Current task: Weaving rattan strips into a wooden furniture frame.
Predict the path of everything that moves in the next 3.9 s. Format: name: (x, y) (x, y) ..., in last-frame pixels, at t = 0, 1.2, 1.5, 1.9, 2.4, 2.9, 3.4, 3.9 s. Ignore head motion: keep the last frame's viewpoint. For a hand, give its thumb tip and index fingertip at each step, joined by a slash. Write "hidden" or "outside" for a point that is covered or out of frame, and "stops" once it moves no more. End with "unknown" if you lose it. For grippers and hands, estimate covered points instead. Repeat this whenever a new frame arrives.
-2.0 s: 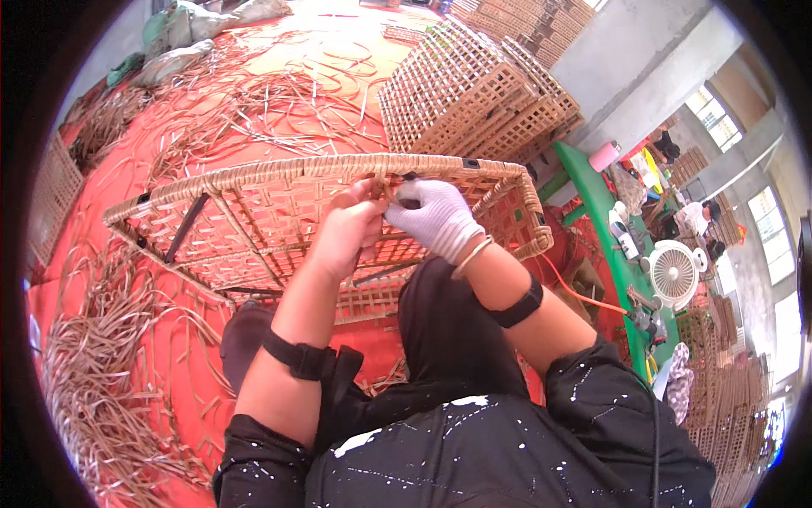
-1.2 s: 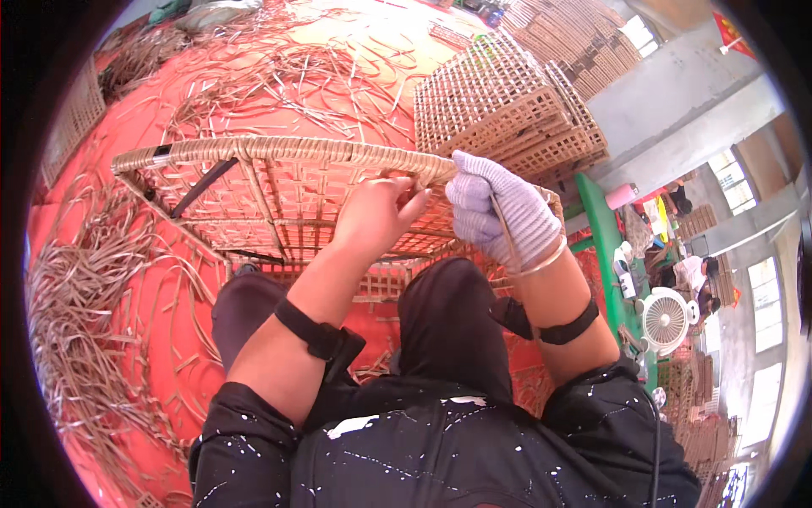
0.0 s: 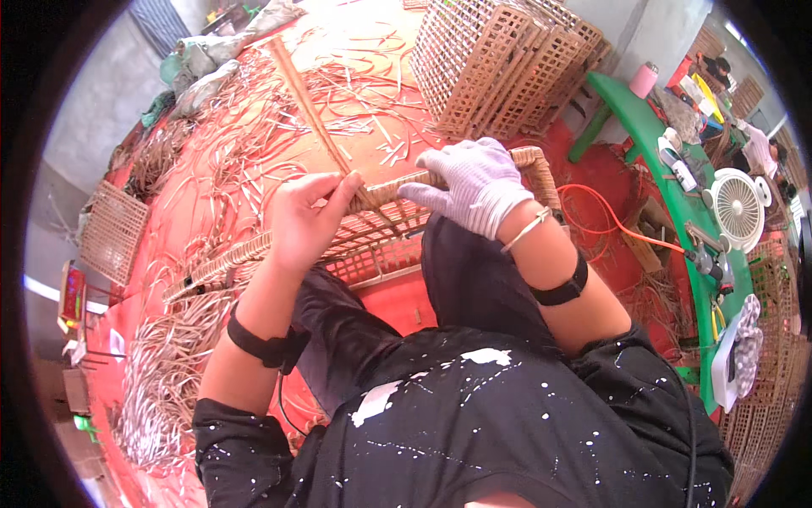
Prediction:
woven rattan furniture frame: (368, 226) (437, 215) (437, 193) (415, 182) (427, 208) (418, 192) (459, 202) (468, 207)
flat rattan strip: (317, 124) (464, 163) (459, 171) (470, 158) (446, 189) (446, 210) (447, 274) (440, 275)
left hand: (357, 178)/(350, 191) (450, 216)/(436, 221) (458, 212)/(450, 223) (459, 206)/(453, 205) (432, 178)/(431, 177) (436, 236)/(447, 212) (429, 257)/(441, 239) (424, 256)/(432, 244)
right hand: (411, 191)/(436, 169) (476, 242)/(487, 216) (487, 242)/(494, 212) (471, 236)/(475, 222) (455, 227)/(464, 239) (461, 260)/(470, 261) (466, 305)/(473, 308) (457, 309)/(467, 309)

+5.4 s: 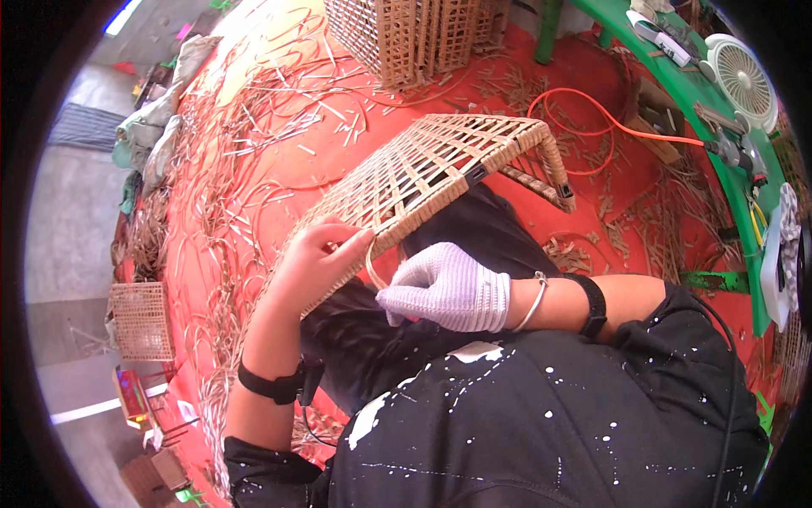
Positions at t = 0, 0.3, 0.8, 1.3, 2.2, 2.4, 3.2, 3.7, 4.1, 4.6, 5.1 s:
woven rattan furniture frame: (400, 182) (401, 178) (400, 174) (397, 173) (381, 211) (377, 210) (393, 191) (401, 167) (400, 165) (406, 169) (405, 170)
flat rattan strip: (372, 267) (375, 261) (385, 238) (390, 190) (388, 158) (380, 149) (375, 144) (366, 169) (342, 168) (410, 141) (391, 141)
left hand: (367, 239)/(362, 239) (371, 225)/(370, 237) (360, 187)/(361, 194) (368, 146)/(362, 151) (389, 162)/(393, 160) (376, 149)/(383, 150) (365, 149)/(388, 150) (381, 192)/(377, 211) (378, 180)/(384, 195) (407, 176)/(375, 202) (404, 169)/(382, 191)
right hand: (386, 300)/(402, 320) (387, 299)/(402, 317) (400, 293)/(406, 291) (414, 247)/(416, 241) (420, 236)/(421, 227) (422, 221)/(420, 212) (408, 230)/(408, 201) (407, 231)/(411, 204) (408, 235)/(410, 209) (434, 222)/(433, 188) (429, 229)/(423, 195)

